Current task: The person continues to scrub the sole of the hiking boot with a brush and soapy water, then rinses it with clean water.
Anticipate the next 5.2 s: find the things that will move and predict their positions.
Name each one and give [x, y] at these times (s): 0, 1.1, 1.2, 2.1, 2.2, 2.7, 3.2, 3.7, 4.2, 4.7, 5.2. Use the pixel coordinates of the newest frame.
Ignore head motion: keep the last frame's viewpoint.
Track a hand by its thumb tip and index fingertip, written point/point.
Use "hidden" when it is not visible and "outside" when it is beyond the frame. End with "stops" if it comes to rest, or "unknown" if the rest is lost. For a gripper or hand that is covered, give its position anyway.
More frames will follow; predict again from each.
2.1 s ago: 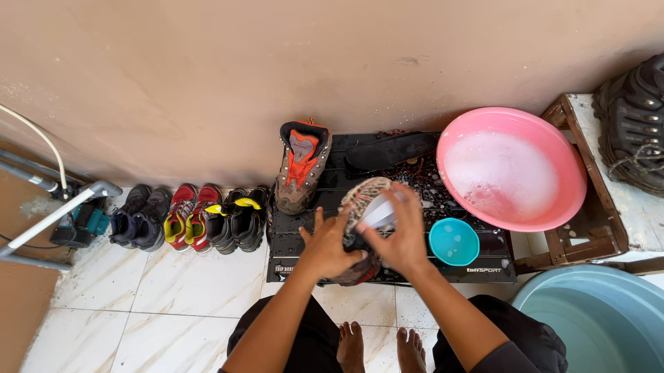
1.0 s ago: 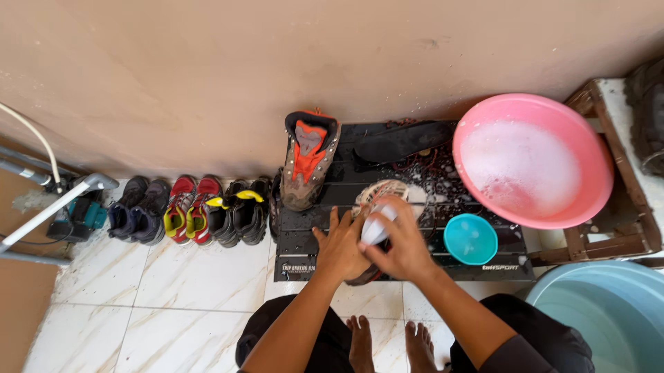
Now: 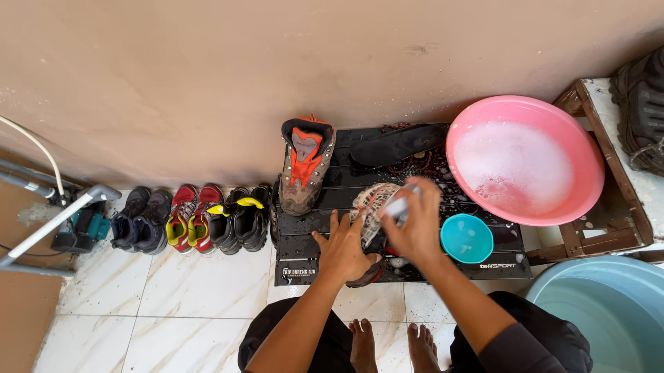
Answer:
hiking boot with black and orange sole: [371, 228] [373, 225] [372, 228] [377, 227] [378, 229] [357, 231] [366, 214] [377, 215] [372, 216] [370, 218] [366, 219]
white scrub brush: [399, 203] [374, 225] [396, 200] [415, 184] [421, 185] [389, 205] [408, 194] [419, 186] [413, 193] [408, 209] [396, 216]
left hand: [376, 257]/[366, 209] [368, 253]/[357, 207] [373, 257]/[354, 206] [374, 259]/[363, 206] [374, 260]/[364, 204] [365, 213]/[339, 196] [382, 230]/[344, 188] [392, 237]/[358, 198] [385, 240]/[355, 197] stops
right hand: [382, 212]/[396, 199] [354, 243]/[365, 218] [380, 207]/[398, 185] [401, 187]/[417, 172] [406, 184]/[421, 173] [385, 202]/[393, 187] [389, 210]/[418, 171] [395, 199]/[425, 171] [392, 207]/[418, 168] [387, 231]/[411, 195] [372, 238]/[389, 206]

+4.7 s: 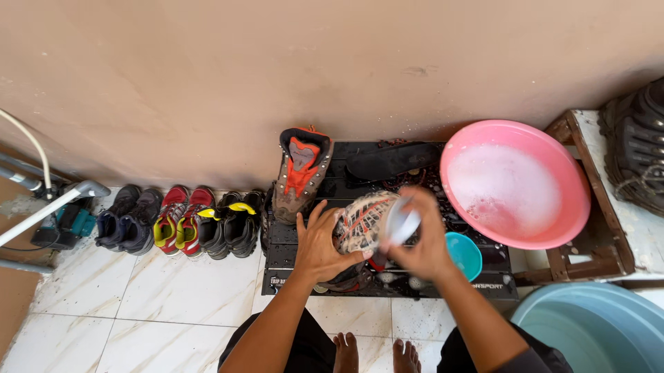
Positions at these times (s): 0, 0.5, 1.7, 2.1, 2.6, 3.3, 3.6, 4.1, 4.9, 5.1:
hiking boot with black and orange sole: [361, 230] [358, 230] [377, 233] [353, 222] [352, 213] [366, 226] [359, 223] stops
white scrub brush: [399, 223] [387, 229] [430, 193] [415, 214] [400, 242] stops
small teal water scoop: [462, 256] [462, 256] [462, 256] [462, 256] [447, 245] [441, 240] [427, 205] [425, 192] [404, 169] [393, 169]
left hand: [374, 253]/[348, 208] [376, 254]/[350, 209] [384, 264]/[359, 214] [360, 242]/[330, 205] [351, 246]/[327, 198] [353, 259]/[345, 199] [349, 258]/[339, 196] [352, 260]/[343, 198] stops
right hand: [377, 244]/[403, 209] [362, 250]/[381, 219] [411, 199]/[435, 179] [401, 223]/[417, 197] [430, 260]/[439, 220] [433, 264]/[451, 215] [426, 237]/[436, 173] [422, 225]/[432, 161] [401, 202]/[414, 137] [392, 202]/[404, 138]

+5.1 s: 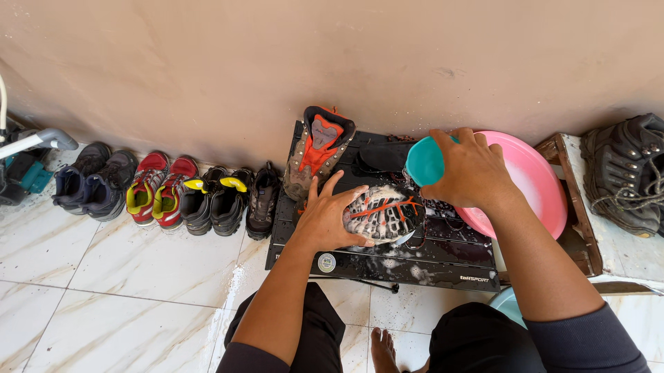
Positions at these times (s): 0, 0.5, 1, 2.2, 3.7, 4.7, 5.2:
hiking boot with black and orange sole: [379, 214] [376, 216] [373, 218] [380, 214] [378, 213] [383, 220] [386, 248]
small teal water scoop: [427, 162] [403, 163] [387, 173] [453, 171] [442, 166] [463, 256] [474, 262]
left hand: [367, 245]/[368, 186] [368, 245]/[367, 187] [371, 244]/[365, 188] [370, 244]/[367, 186] [370, 248]/[364, 188] [349, 254]/[361, 198] [357, 274]/[370, 222]
right hand: [418, 193]/[435, 135] [396, 198]/[408, 133] [389, 210]/[390, 142] [448, 207]/[456, 141] [434, 201]/[450, 138] [453, 279]/[469, 232] [416, 272]/[416, 224]

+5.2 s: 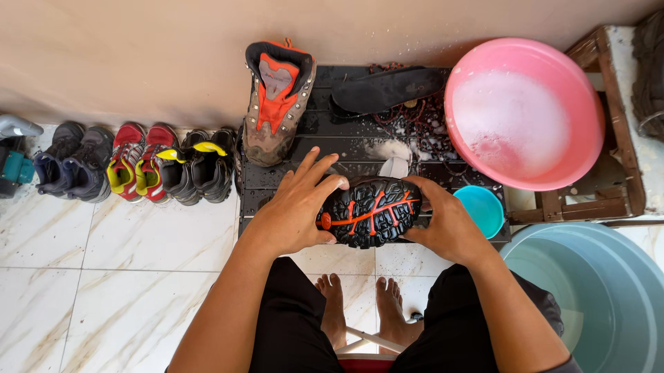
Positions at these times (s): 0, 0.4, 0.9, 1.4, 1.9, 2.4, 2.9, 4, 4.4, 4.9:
hiking boot with black and orange sole: [367, 211] [366, 213] [359, 185] [346, 195] [338, 175] [340, 200] [338, 195] [354, 205] [356, 203] [350, 205]
white scrub brush: [394, 168] [394, 168] [394, 168] [394, 168] [394, 168] [397, 168] [395, 169] [383, 183] [399, 161] [377, 182]
left hand: [334, 246]/[345, 184] [333, 242]/[345, 187] [320, 217]/[325, 166] [334, 187]/[312, 182] [360, 221]/[365, 186] [319, 229]/[325, 161] [316, 229]/[320, 170] [355, 228]/[356, 173] [346, 230]/[361, 174] [339, 232]/[355, 169]
right hand: [406, 233]/[404, 176] [406, 232]/[404, 177] [393, 217]/[412, 174] [365, 234]/[382, 181] [366, 233]/[379, 155] [401, 175]/[403, 149] [393, 195]/[390, 156] [372, 207]/[387, 149] [380, 182]/[401, 134] [365, 215]/[368, 157]

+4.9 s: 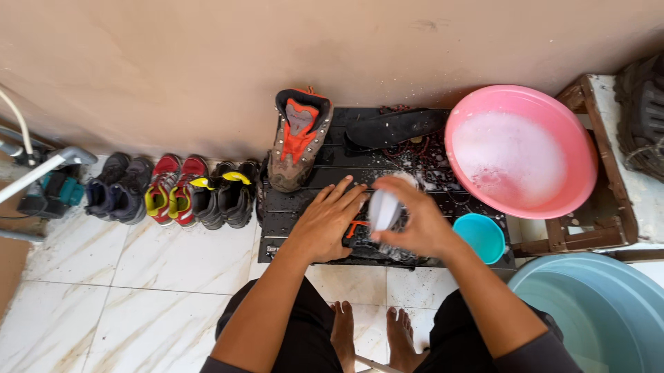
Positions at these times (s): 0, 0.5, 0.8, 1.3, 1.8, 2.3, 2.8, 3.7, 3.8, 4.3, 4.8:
white scrub brush: [385, 209] [387, 202] [394, 191] [408, 188] [399, 191] [393, 198] [382, 212] [388, 197] [384, 200] [393, 189] [399, 187]
left hand: [349, 253]/[365, 196] [346, 248]/[364, 197] [344, 245]/[362, 194] [346, 251]/[366, 197] [349, 247]/[367, 197] [350, 248]/[368, 195] [352, 247]/[366, 195] [355, 245]/[364, 191] [352, 244]/[362, 191] [354, 248]/[357, 193] [362, 244]/[365, 190]
right hand: [372, 236]/[376, 185] [380, 225]/[384, 179] [378, 206]/[395, 171] [393, 200]/[410, 170] [385, 204]/[402, 166] [380, 215]/[393, 173] [369, 236]/[375, 188] [374, 211]/[387, 169] [374, 213]/[386, 174] [383, 203]/[389, 167] [384, 204]/[400, 164]

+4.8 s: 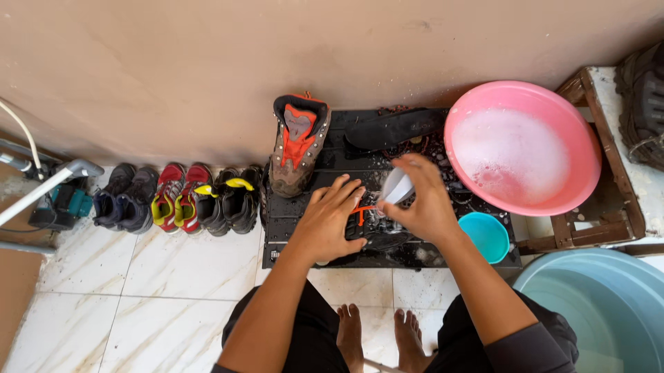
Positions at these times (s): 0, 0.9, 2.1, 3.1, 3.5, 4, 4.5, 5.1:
white scrub brush: [396, 185] [382, 210] [417, 179] [413, 180] [397, 205] [416, 179] [413, 174] [376, 217]
right hand: [381, 203]/[395, 162] [367, 234]/[373, 189] [397, 194]/[411, 163] [394, 194]/[407, 164] [386, 218]/[393, 184] [397, 194]/[411, 161] [395, 189]/[401, 165] [357, 244]/[359, 207]

